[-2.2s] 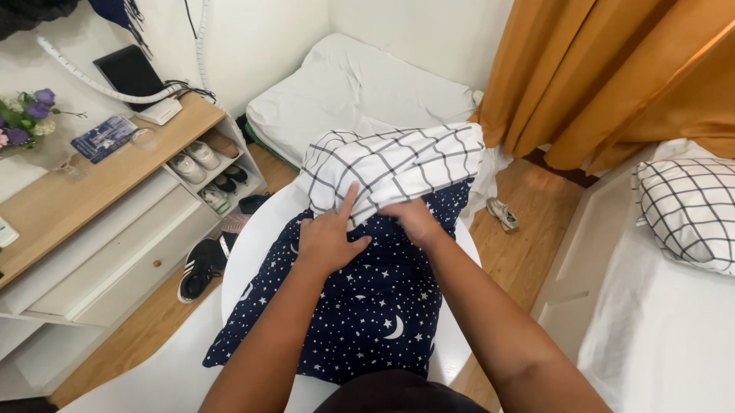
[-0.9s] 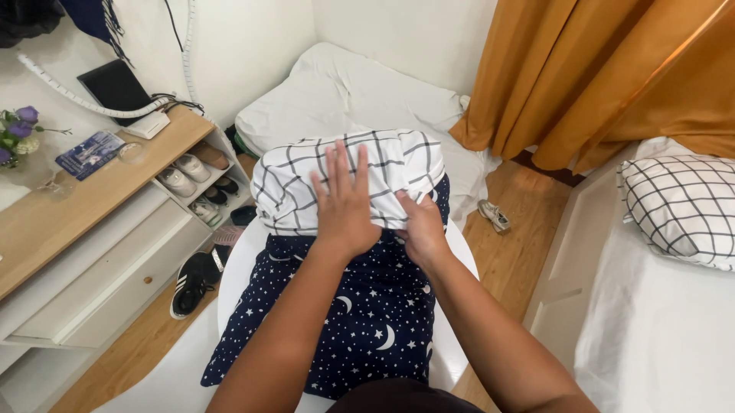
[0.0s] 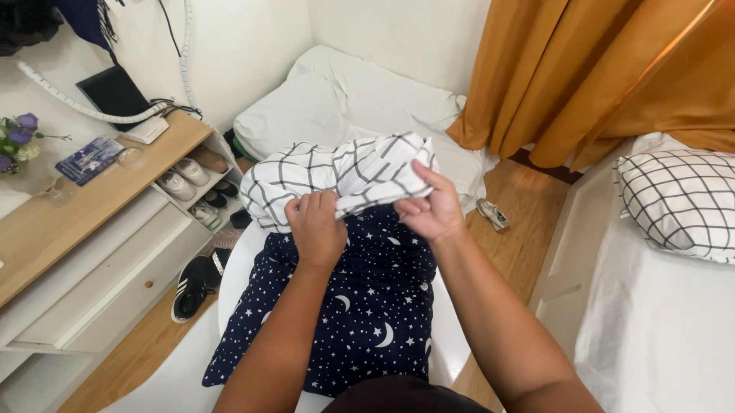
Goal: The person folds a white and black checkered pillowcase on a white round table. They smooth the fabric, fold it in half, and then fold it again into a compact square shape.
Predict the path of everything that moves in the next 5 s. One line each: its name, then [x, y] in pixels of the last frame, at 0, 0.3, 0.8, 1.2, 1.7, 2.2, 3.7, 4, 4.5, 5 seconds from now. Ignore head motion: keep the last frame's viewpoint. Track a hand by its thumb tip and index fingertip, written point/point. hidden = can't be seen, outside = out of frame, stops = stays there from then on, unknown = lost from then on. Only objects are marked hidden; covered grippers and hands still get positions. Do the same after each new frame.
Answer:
white and black checkered pillowcase: [336, 180] [340, 176] [332, 182] [313, 175] [301, 167] [296, 163] [325, 182] [324, 183] [322, 190] [321, 194]
navy pillow with stars and moons: [339, 296] [336, 296] [333, 295] [328, 292] [322, 291] [320, 292] [324, 301] [323, 300] [324, 302] [318, 304]
left hand: [332, 216]/[335, 201] [335, 217]/[341, 199] [327, 229]/[330, 215] [347, 196]/[341, 159] [322, 150]/[319, 124] [364, 169]/[365, 142] [376, 223]/[369, 202] [351, 206]/[346, 180] [339, 225]/[336, 211] [339, 229]/[334, 214]
right hand: [415, 163]/[410, 168] [436, 150]/[439, 160] [421, 193]/[423, 173] [391, 203]/[402, 175] [351, 238]/[363, 193] [334, 239]/[330, 211] [387, 201]/[376, 196] [386, 211]/[378, 207] [403, 188]/[380, 185] [397, 214]/[373, 209]

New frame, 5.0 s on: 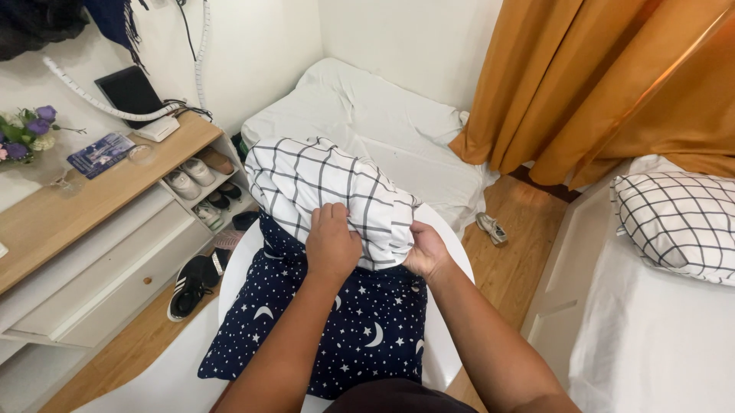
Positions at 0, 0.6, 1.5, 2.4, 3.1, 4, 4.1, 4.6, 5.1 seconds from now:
white and black checkered pillowcase: [333, 197] [337, 198] [345, 199] [351, 187] [356, 195] [395, 200] [397, 202] [408, 209] [410, 212]
navy pillow with stars and moons: [325, 305] [330, 305] [332, 307] [330, 301] [337, 304] [336, 310] stops
left hand: [350, 232]/[346, 217] [357, 234]/[351, 228] [366, 235]/[358, 234] [358, 206]/[339, 193] [254, 182]/[284, 167] [335, 214]/[340, 207] [345, 215]/[352, 206] [319, 202]/[342, 197] [322, 195]/[325, 196]
right hand: [406, 221]/[382, 215] [400, 208]/[377, 206] [419, 196]/[408, 192] [394, 235]/[388, 231] [422, 246]/[421, 250] [388, 192]/[395, 168] [360, 191]/[388, 143] [369, 189]/[385, 174] [381, 203]/[396, 197]

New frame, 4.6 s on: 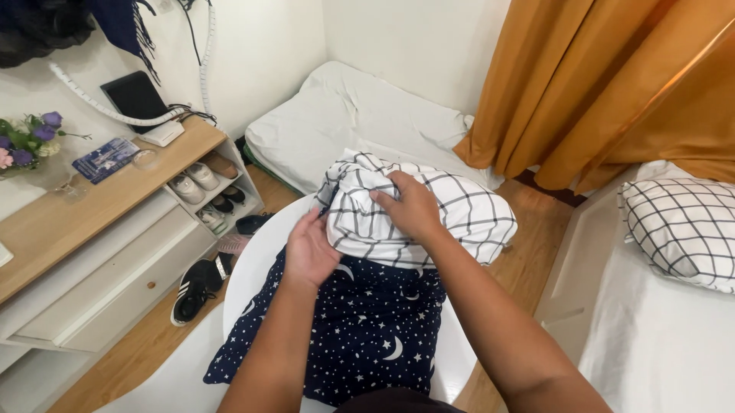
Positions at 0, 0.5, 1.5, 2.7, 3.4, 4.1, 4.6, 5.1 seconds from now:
white and black checkered pillowcase: [411, 215] [412, 217] [416, 240] [423, 223] [439, 212] [420, 220] stops
left hand: [322, 207]/[344, 202] [324, 200]/[327, 201] [374, 238]/[366, 204] [358, 220]/[362, 209] [337, 228]/[330, 224] [315, 211]/[327, 209] [375, 237]/[351, 199] [366, 224]/[344, 203]
right hand: [372, 194]/[387, 180] [384, 208]/[399, 202] [365, 292]/[386, 285] [465, 225]/[463, 207] [528, 157]/[530, 144] [403, 232]/[403, 213] [427, 211]/[430, 211] [393, 257]/[397, 253]

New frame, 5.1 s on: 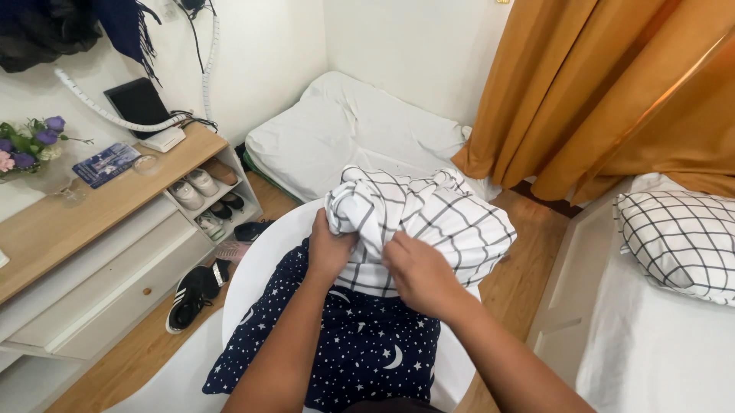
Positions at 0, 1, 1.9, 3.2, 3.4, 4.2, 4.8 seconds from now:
white and black checkered pillowcase: [416, 227] [406, 223] [409, 228] [412, 223] [412, 217] [409, 205] [392, 196]
left hand: [361, 231]/[340, 210] [315, 230]/[318, 230] [320, 238]/[324, 239] [322, 234]/[319, 246] [321, 228]/[324, 241] [367, 245]/[345, 209] [316, 233]/[316, 228]
right hand: [386, 263]/[391, 259] [377, 250]/[381, 244] [373, 260]/[377, 257] [363, 263]/[368, 261] [377, 251]/[383, 247] [374, 257]/[376, 250] [450, 239]/[441, 230]

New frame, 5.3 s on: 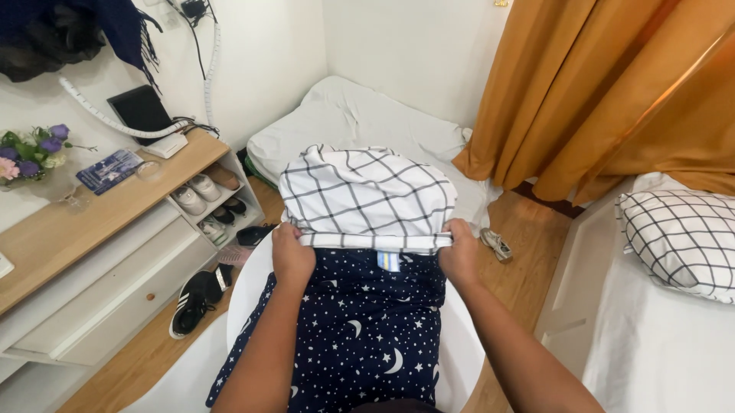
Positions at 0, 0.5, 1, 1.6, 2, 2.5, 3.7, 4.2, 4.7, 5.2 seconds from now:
white and black checkered pillowcase: [367, 200] [334, 200] [335, 199] [329, 195] [322, 199] [328, 192] [336, 225] [350, 210] [357, 208] [365, 207]
left hand: [302, 241]/[295, 233] [363, 227]/[371, 208] [363, 239]/[365, 223] [366, 215]/[369, 194] [374, 222]/[373, 206] [368, 224]/[375, 211] [381, 301]/[389, 298] [381, 278]/[387, 260] [389, 270]/[387, 264] [367, 203]/[353, 219]
right hand: [449, 234]/[447, 232] [395, 245]/[389, 234] [402, 257]/[419, 224] [376, 246]/[371, 224] [352, 246]/[356, 234] [368, 256]/[361, 253] [387, 195]/[389, 200] [404, 215]/[409, 217] [392, 251]/[415, 216] [404, 274]/[419, 242]

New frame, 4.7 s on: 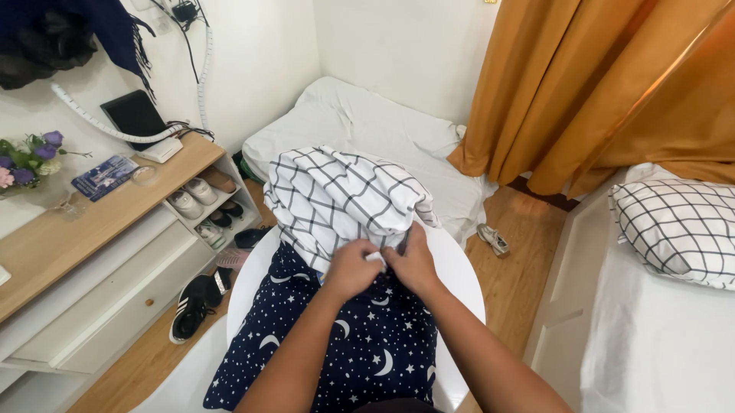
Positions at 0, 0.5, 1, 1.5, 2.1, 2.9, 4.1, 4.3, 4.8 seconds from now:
white and black checkered pillowcase: [348, 208] [357, 206] [359, 219] [361, 221] [385, 228] [389, 233] [405, 219] stops
left hand: [382, 269]/[380, 263] [358, 202]/[344, 219] [339, 260]/[330, 274] [365, 280]/[353, 282] [339, 213]/[324, 213] [317, 228]/[314, 232] [354, 230]/[331, 208] [342, 234]/[342, 229] [341, 236]/[345, 224]
right hand: [384, 250]/[406, 214] [398, 272]/[412, 240] [414, 269]/[423, 238] [372, 247]/[374, 239] [368, 235]/[395, 194] [377, 237]/[406, 203] [386, 218]/[386, 221] [376, 228]/[381, 218] [351, 209]/[374, 177]

